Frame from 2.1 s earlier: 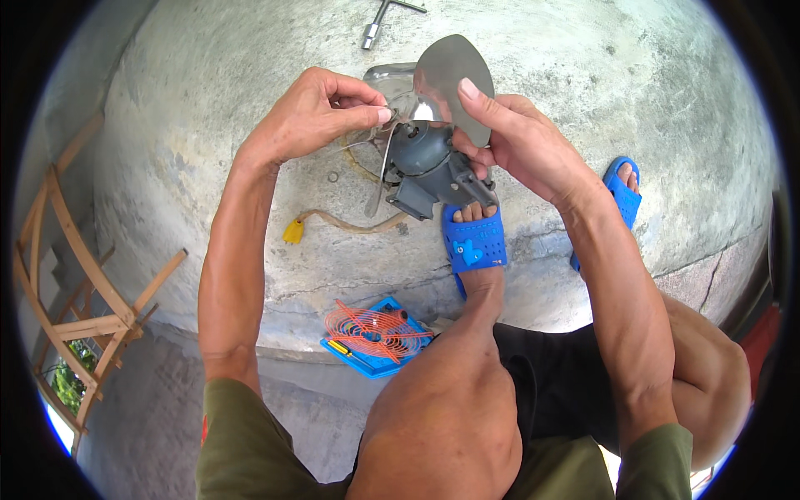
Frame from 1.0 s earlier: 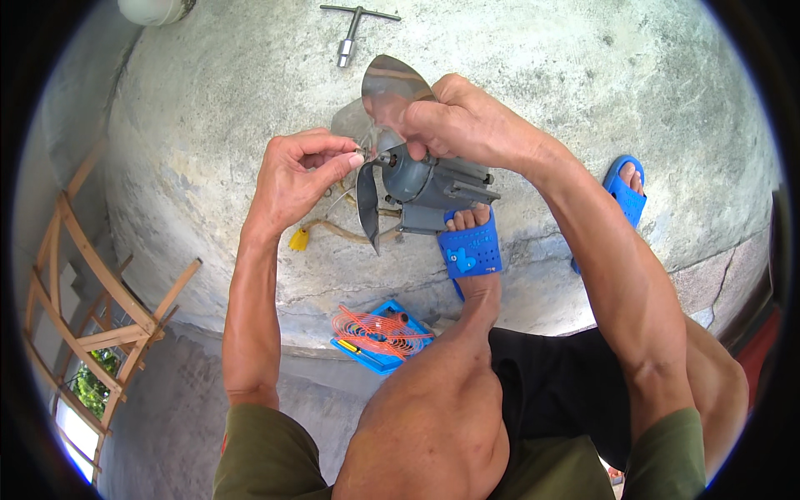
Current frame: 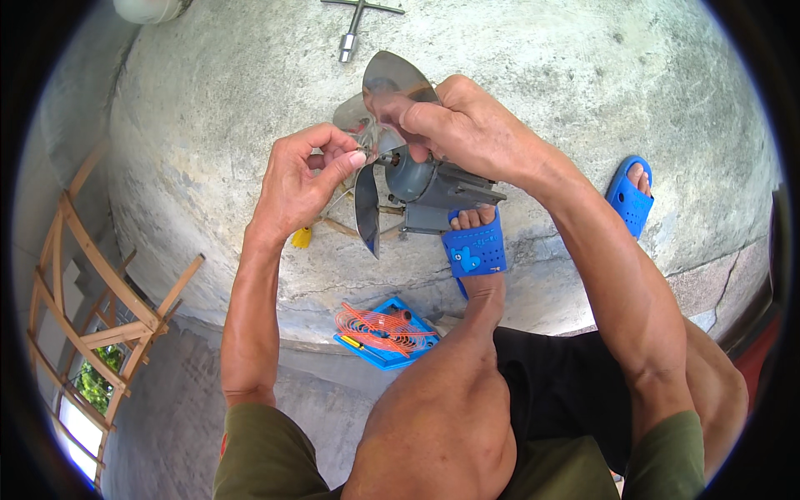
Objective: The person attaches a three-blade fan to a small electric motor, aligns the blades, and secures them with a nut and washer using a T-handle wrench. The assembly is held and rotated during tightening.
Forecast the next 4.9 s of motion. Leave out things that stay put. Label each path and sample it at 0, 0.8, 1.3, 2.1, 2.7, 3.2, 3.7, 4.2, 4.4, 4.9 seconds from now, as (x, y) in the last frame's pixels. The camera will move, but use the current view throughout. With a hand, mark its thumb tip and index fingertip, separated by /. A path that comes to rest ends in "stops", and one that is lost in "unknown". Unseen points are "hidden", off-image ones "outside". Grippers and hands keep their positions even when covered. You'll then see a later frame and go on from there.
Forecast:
right hand: (401, 119)/(422, 155) (407, 121)/(424, 154) (408, 120)/(424, 153) (406, 120)/(427, 155) (403, 115)/(423, 154) (403, 118)/(426, 153) (405, 119)/(425, 153) (395, 117)/(421, 155) (397, 119)/(421, 154) (383, 108)/(425, 154)

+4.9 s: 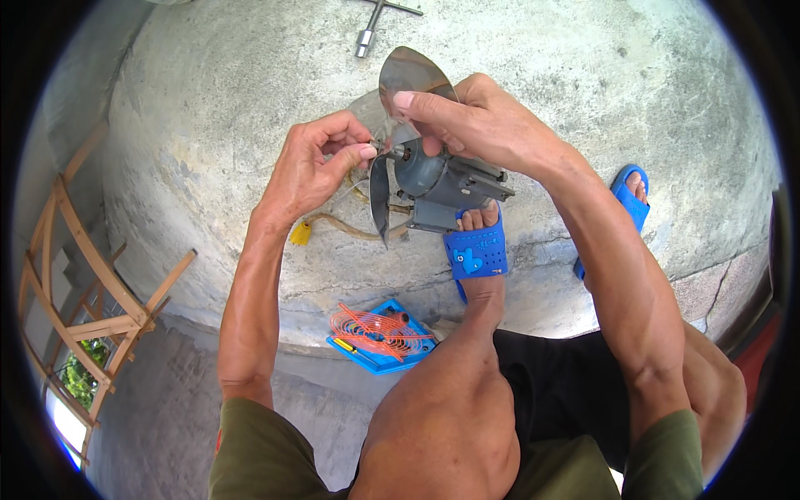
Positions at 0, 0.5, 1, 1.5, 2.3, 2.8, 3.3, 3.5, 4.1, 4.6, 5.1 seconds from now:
grey electric fan motor: (436, 180) (440, 180) (437, 180) (437, 178) (438, 179) (438, 179) (426, 156) (424, 146) hidden hidden hidden
right hand: (402, 101)/(437, 151) (474, 138)/(466, 142) (428, 108)/(433, 145) (417, 104)/(435, 149) (509, 110)/(492, 99) (478, 176)/(476, 166) (416, 193)/(417, 176) (412, 173)/(413, 155) (411, 160)/(412, 150) stops

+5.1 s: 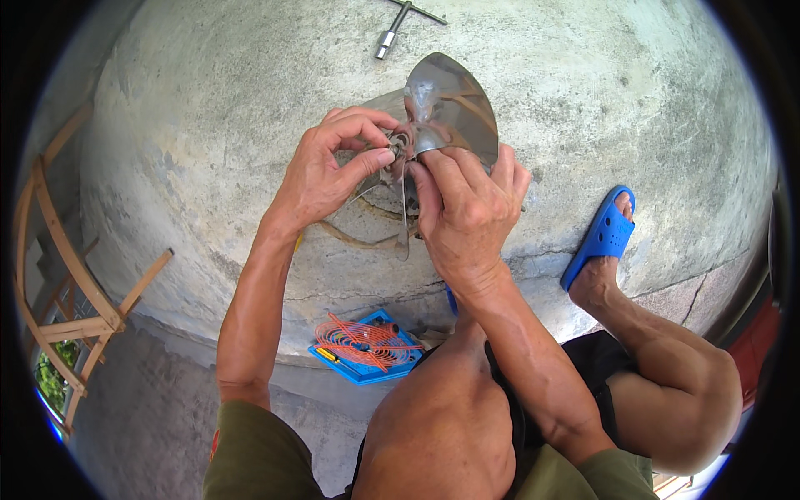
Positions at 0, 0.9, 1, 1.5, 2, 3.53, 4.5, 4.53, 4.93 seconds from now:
grey electric fan motor: hidden hidden hidden (428, 185) (428, 185) (441, 183) (451, 194) stops
right hand: (421, 171)/(426, 154) (421, 173)/(429, 156) (422, 173)/(429, 157) (431, 171)/(434, 156) (429, 173)/(430, 159) (419, 177)/(433, 159) (513, 36)/(525, 27) (517, 29)/(527, 21) (516, 6)/(523, 5)

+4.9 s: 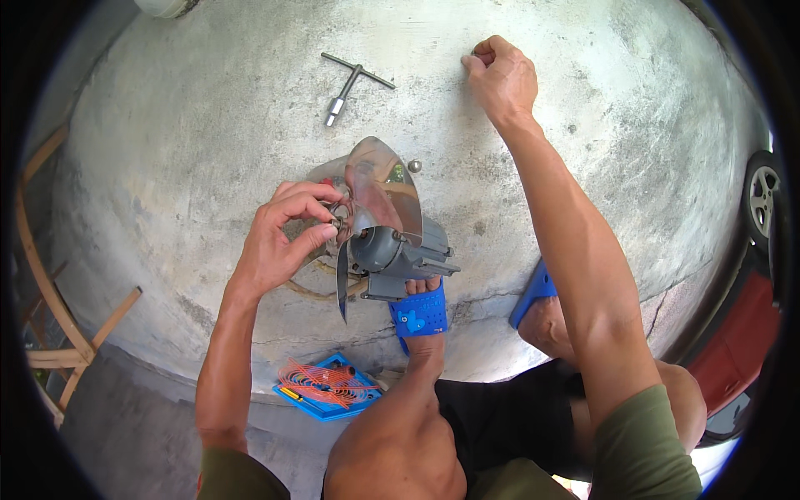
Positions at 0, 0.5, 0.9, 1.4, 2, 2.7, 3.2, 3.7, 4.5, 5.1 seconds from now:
grey electric fan motor: (392, 256) (392, 256) (385, 250) (361, 255) hidden hidden hidden (363, 256) (371, 251) (377, 246)
small metal fastener: (472, 56) (451, 242) (366, 234) hidden hidden hidden hidden hidden hidden hidden
right hand: (468, 59)/(476, 56) (443, 247)/(454, 225) (374, 249)/(378, 233) (369, 241)/(371, 230) (365, 240)/(372, 230) (365, 239)/(371, 227) (364, 240)/(371, 229) (370, 243)/(371, 230) stops

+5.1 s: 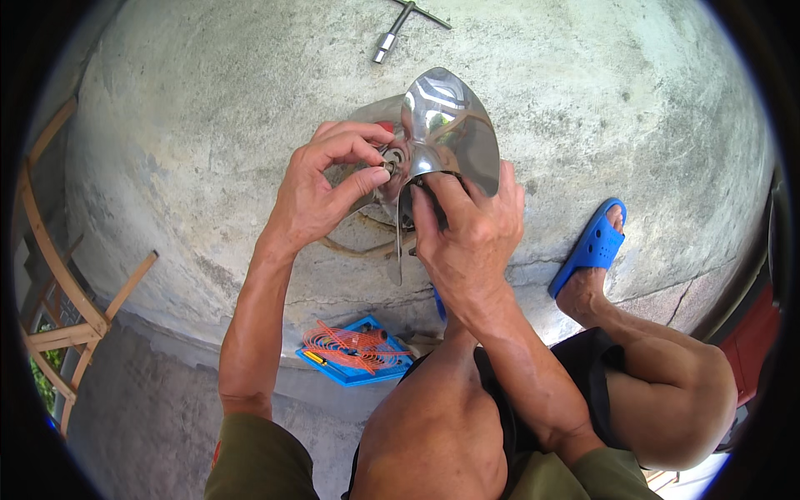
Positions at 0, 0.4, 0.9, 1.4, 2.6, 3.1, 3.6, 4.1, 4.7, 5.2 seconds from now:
right hand: (425, 193)/(427, 177) (423, 195)/(425, 179) (427, 195)/(424, 179) (425, 193)/(423, 179) (421, 190)/(427, 177) (422, 196)/(428, 180) (425, 193)/(427, 178) (425, 193)/(424, 180) (425, 188)/(428, 178) (406, 185)/(424, 187)

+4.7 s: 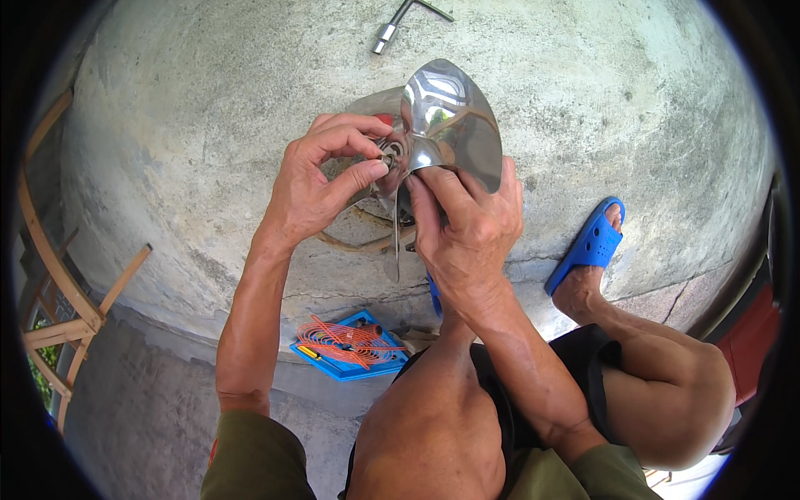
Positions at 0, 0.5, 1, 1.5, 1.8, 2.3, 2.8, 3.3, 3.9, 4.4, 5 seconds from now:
grey electric fan motor: hidden hidden hidden (408, 202) (433, 198) (433, 197) (432, 195) (432, 194) (430, 197) (433, 204) hidden
left hand: (380, 170)/(379, 160) (368, 170)/(362, 163) (364, 168)/(360, 163) (378, 169)/(376, 159) stops
right hand: (422, 182)/(426, 172) (403, 178)/(422, 181) (403, 178)/(418, 183) (421, 185)/(423, 170) stops

